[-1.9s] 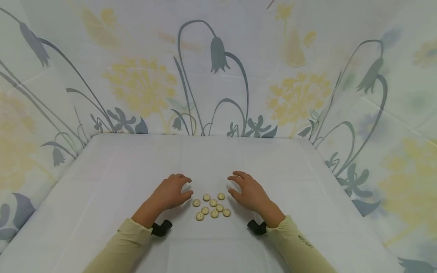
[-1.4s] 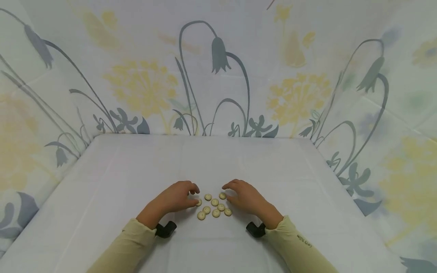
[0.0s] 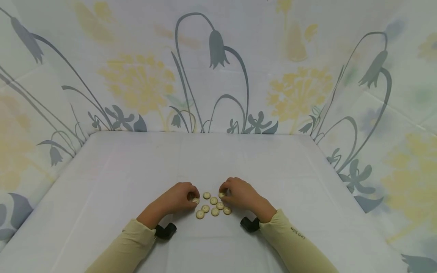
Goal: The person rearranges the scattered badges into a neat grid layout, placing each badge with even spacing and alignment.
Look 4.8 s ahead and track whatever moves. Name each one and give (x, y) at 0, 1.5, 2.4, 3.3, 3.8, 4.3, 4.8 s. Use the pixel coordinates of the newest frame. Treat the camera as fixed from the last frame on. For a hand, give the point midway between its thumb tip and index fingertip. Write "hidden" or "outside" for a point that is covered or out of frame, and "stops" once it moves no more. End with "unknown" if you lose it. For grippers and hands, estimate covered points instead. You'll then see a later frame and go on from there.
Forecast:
round cream badge: (221, 194) (239, 177) (257, 168) (266, 165) stops
right hand: (223, 196) (239, 178) (257, 168) (267, 163) (267, 164) (267, 163) (259, 165)

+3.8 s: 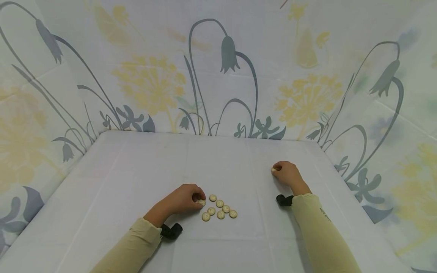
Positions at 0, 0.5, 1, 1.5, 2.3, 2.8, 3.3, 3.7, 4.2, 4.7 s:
round cream badge: (213, 198) (213, 198) (213, 198) (213, 198) (213, 198) (213, 198) (212, 197) (212, 198) (213, 197) (219, 190)
right hand: (274, 168) (274, 168) (266, 169) (251, 174) (229, 186) (219, 192) (214, 196) (213, 198) (214, 197) (220, 191)

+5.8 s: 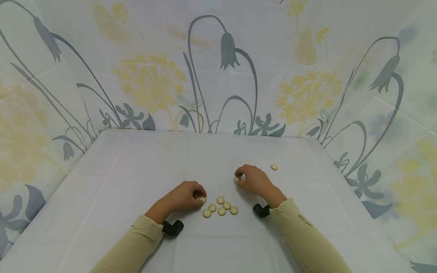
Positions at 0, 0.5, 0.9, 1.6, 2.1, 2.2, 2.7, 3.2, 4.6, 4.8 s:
round cream badge: (237, 179) (246, 175) (252, 173) (258, 170) (261, 169) (262, 168) (266, 168) stops
right hand: (238, 179) (246, 174) (252, 172) (259, 168) (263, 167) stops

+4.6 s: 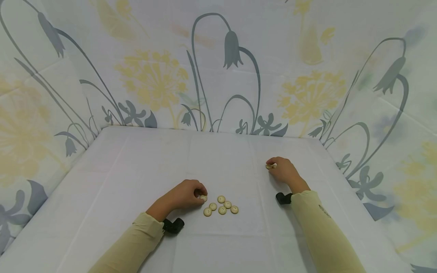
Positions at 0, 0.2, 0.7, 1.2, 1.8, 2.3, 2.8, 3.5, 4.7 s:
right hand: (269, 167) (267, 168) (260, 171) (251, 176) (240, 181) (234, 187) (228, 192) (222, 199) (223, 196)

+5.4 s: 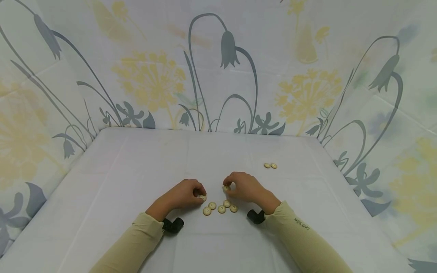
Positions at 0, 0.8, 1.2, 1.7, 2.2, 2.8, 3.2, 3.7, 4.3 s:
round cream badge: (225, 188) (235, 183) (240, 180) (245, 176) (250, 173) (255, 170) (257, 168) stops
right hand: (227, 188) (236, 182) (241, 180) (246, 176) (251, 171) (255, 168) (258, 167) stops

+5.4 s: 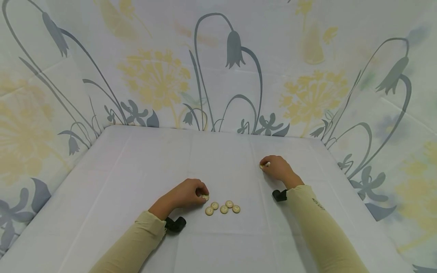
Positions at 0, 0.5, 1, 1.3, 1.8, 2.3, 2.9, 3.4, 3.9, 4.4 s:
right hand: (263, 166) (263, 166) (261, 166) (259, 168) (256, 174) (251, 181) (243, 193) (240, 201) (237, 208) (237, 210)

